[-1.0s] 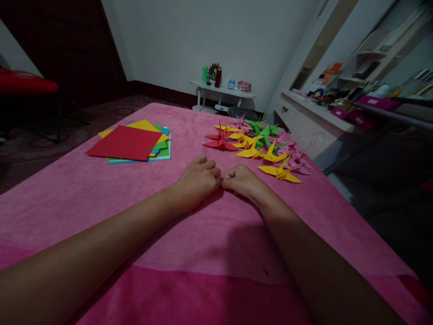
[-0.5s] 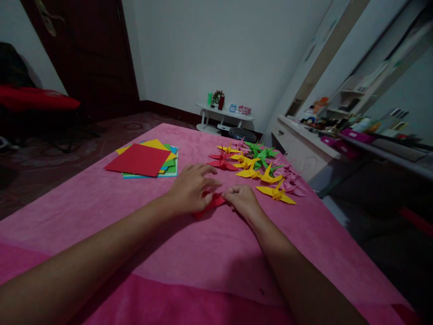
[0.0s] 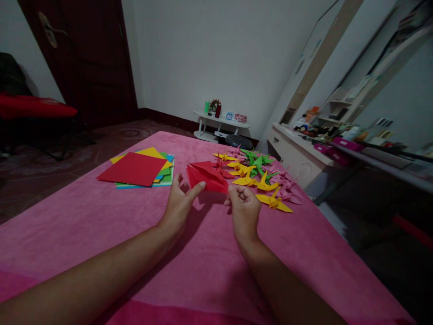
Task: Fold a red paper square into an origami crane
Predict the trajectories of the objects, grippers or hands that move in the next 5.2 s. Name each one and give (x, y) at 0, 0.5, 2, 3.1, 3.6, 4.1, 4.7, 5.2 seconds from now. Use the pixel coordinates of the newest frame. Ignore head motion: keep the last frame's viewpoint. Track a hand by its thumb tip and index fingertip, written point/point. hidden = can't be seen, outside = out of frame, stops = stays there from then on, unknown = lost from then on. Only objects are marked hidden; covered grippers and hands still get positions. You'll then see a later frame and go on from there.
partly folded red origami paper: (206, 177) (201, 177) (207, 188) (209, 191) (211, 198) (211, 205) (213, 211) (213, 214)
right hand: (231, 186)/(230, 191) (212, 195)/(214, 201) (218, 192)/(222, 200) (217, 193)/(220, 202) (218, 193)/(218, 197) (218, 193)/(216, 197) (216, 196)/(215, 196) (216, 196)/(216, 199)

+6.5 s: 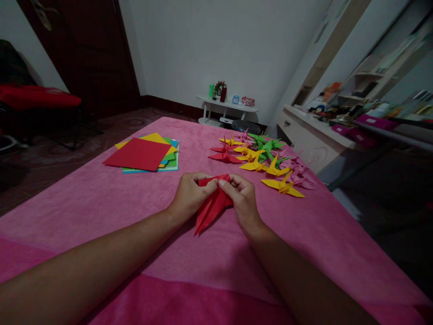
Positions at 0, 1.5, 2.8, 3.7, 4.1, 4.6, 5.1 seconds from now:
left hand: (217, 181)/(215, 191) (221, 181)/(221, 185) (221, 180)/(218, 183) (215, 184)/(210, 187) (210, 190)/(209, 188) stops
right hand: (220, 181)/(220, 186) (226, 179)/(225, 188) (221, 182)/(223, 186) (215, 189)/(218, 185) (216, 195)/(213, 191) (209, 198)/(199, 199) (207, 201)/(198, 207)

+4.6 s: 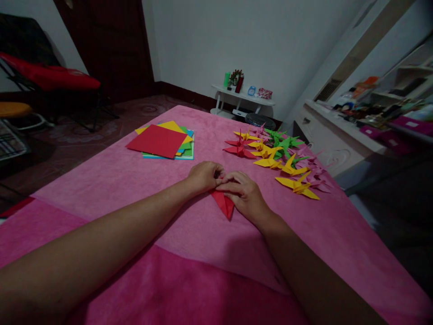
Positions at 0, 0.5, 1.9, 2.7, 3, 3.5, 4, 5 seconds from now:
left hand: (223, 181)/(221, 181) (223, 182)/(222, 181) (213, 202)/(224, 205) (218, 210)/(225, 205) (221, 210)/(225, 207) (220, 210)/(226, 208) (217, 209)/(229, 203) (213, 212)/(230, 204)
right hand: (223, 190)/(215, 190) (222, 193)/(213, 197) (241, 198)/(227, 199) (242, 209)/(227, 201) (242, 208)/(228, 200) (242, 211)/(227, 198) (247, 213)/(232, 193) (240, 202)/(229, 187)

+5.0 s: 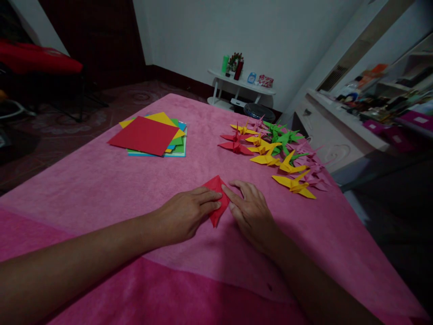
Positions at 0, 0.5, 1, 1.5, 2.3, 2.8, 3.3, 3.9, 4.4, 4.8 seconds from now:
partly folded red origami paper: (217, 198) (218, 197) (217, 198) (216, 198) (217, 199) (217, 199) (217, 196) (216, 185) stops
left hand: (205, 216)/(223, 206) (207, 214)/(221, 208) (207, 214)/(222, 207) (208, 214)/(222, 208) (207, 215)/(221, 207) (208, 214)/(221, 207) (206, 213)/(222, 204) (210, 204)/(220, 194) stops
right hand: (234, 204)/(223, 187) (236, 196)/(225, 183) (230, 191)/(220, 183) (226, 194)/(217, 183) (221, 182)/(214, 174) (223, 213)/(222, 191) (222, 185)/(221, 182) (235, 190)/(225, 189) (235, 204)/(230, 206) (236, 207)/(231, 212)

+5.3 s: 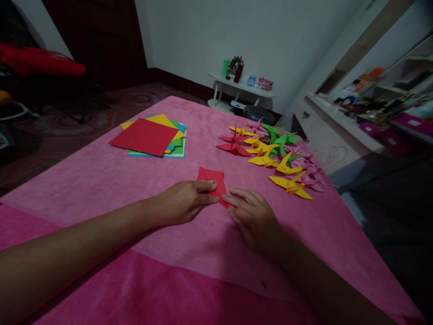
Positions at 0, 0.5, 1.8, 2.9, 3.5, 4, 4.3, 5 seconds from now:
partly folded red origami paper: (213, 184) (213, 185) (214, 186) (219, 166) (217, 190) stops
left hand: (206, 202)/(219, 201) (208, 204)/(224, 196) (208, 196)/(215, 180) (219, 164)/(210, 170) (229, 169)/(227, 178) (235, 170)/(232, 174) (235, 167)/(231, 176) (235, 170)/(231, 178)
right hand: (237, 216)/(226, 215) (238, 212)/(231, 206) (234, 210)/(230, 216) (240, 167)/(237, 175) (228, 173)/(232, 183) (234, 171)/(237, 173) stops

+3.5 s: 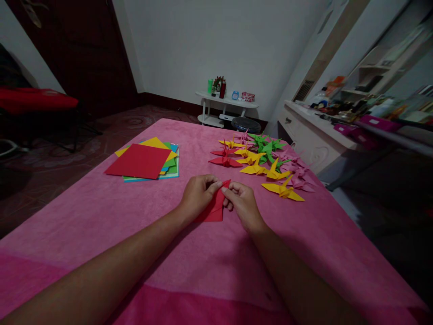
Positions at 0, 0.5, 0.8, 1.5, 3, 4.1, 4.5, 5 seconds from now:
partly folded red origami paper: (213, 205) (214, 206) (213, 206) (212, 207) (213, 198) (214, 182) (219, 194) (217, 191)
left hand: (222, 183)/(221, 191) (227, 183)/(225, 188) (226, 181)/(225, 190) (227, 184)/(225, 191) (219, 188)/(217, 187) (211, 177)/(209, 176) (219, 188)/(214, 189) (211, 177)/(204, 190)
right hand: (222, 187)/(226, 196) (226, 184)/(230, 186) (225, 184)/(229, 187) (227, 184)/(229, 188) (234, 181)/(235, 186) (233, 183)/(230, 188) (225, 187)/(225, 189) (226, 188)/(225, 187)

